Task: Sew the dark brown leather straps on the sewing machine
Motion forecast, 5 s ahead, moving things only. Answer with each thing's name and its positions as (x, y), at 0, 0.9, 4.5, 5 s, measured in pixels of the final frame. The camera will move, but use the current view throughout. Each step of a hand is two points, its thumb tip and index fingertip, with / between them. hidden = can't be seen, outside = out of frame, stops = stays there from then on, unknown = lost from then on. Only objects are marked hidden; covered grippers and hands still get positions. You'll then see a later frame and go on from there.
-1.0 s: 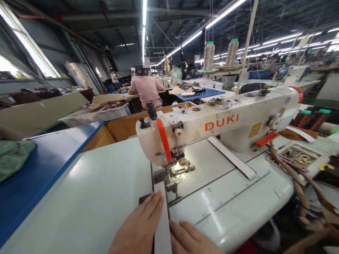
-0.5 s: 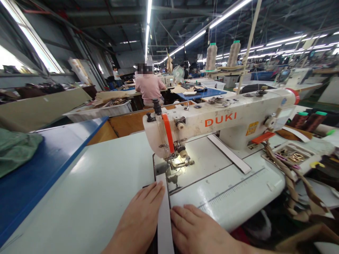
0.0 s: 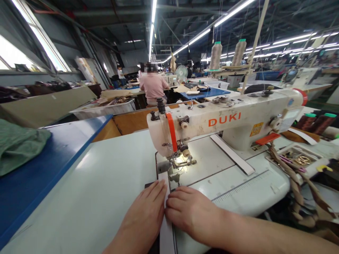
brown leather zipper panel with white-backed strip: (166, 219) (175, 198) (169, 172) (168, 160)
left hand: (158, 203)/(168, 189) (168, 183)/(177, 173) (171, 202)/(177, 195) (168, 173)/(171, 169)
right hand: (166, 221)/(172, 220) (175, 193)/(181, 197) (185, 192)/(184, 194) (179, 177)/(179, 175)

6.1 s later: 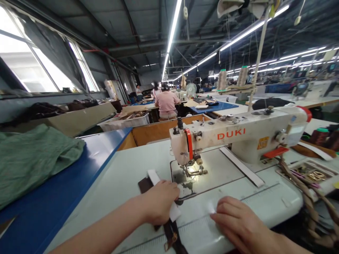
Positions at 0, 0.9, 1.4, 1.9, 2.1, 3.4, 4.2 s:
brown leather zipper panel with white-backed strip: (159, 196) (153, 191) (152, 199) (152, 199) (155, 214) (176, 201) (176, 185)
white-backed leather strap: (242, 167) (237, 159) (249, 222) (178, 232) (149, 225) (169, 216) (183, 208)
left hand: (163, 215)/(175, 206) (150, 181)/(147, 171) (171, 220)/(175, 193) (163, 252)/(173, 221) (140, 217)/(155, 199) (163, 205)/(174, 191) (173, 201)/(187, 188)
right hand: (222, 225)/(210, 225) (249, 166)/(250, 174) (272, 206)/(278, 211) (165, 196)/(169, 202) (167, 194)/(165, 181) (175, 220)/(174, 210) (185, 224)/(186, 216)

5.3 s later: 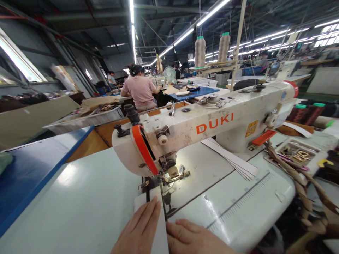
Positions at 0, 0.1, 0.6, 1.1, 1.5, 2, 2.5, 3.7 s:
brown leather zipper panel with white-backed strip: (142, 206) (142, 206) (141, 206) outside outside (153, 238) (156, 230) (153, 241)
white-backed leather strap: (160, 229) (160, 229) (160, 230) (163, 250) outside (167, 239) (169, 233) (171, 234)
left hand: (143, 233)/(164, 205) (143, 232)/(164, 205) (144, 234)/(164, 207) (145, 224)/(164, 205) (147, 229)/(165, 206) (153, 211)/(167, 195) (157, 205)/(167, 190) unknown
right hand: outside/(161, 250) outside/(162, 250) outside/(163, 251) (168, 240)/(170, 236) (161, 243)/(161, 238) (164, 225)/(168, 223) (165, 217)/(169, 216) outside

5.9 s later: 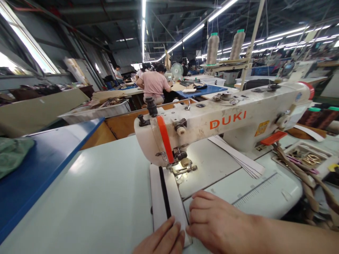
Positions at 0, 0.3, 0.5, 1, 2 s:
brown leather zipper panel with white-backed strip: (160, 198) (158, 185) (157, 175) (157, 169) (136, 194)
white-backed leather strap: (175, 201) (171, 186) (170, 178) (167, 172) (151, 192)
right hand: (195, 240)/(196, 241) (186, 208)/(188, 212) (182, 197)/(182, 196) (180, 185)/(180, 187) (183, 200)/(180, 202)

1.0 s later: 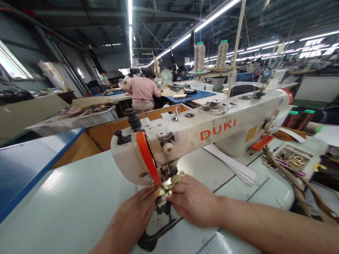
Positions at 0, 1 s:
brown leather zipper panel with white-backed strip: (146, 187) (120, 222)
white-backed leather strap: (158, 189) (138, 217)
left hand: (155, 200)/(162, 190) outside
right hand: (173, 204)/(173, 205) (176, 224)/(173, 225)

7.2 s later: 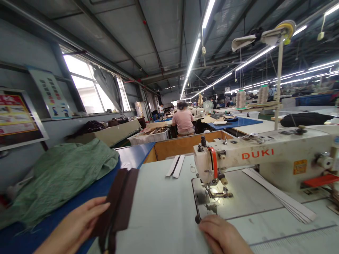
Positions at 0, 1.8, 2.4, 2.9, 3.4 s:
brown leather zipper panel: hidden hidden (200, 208) (200, 217) (195, 222)
white-backed leather strap: hidden (275, 179) (252, 251) (172, 226) (202, 227)
right hand: (209, 234)/(197, 232) (296, 190)/(291, 191) outside (221, 223)/(210, 209) outside/(200, 227)

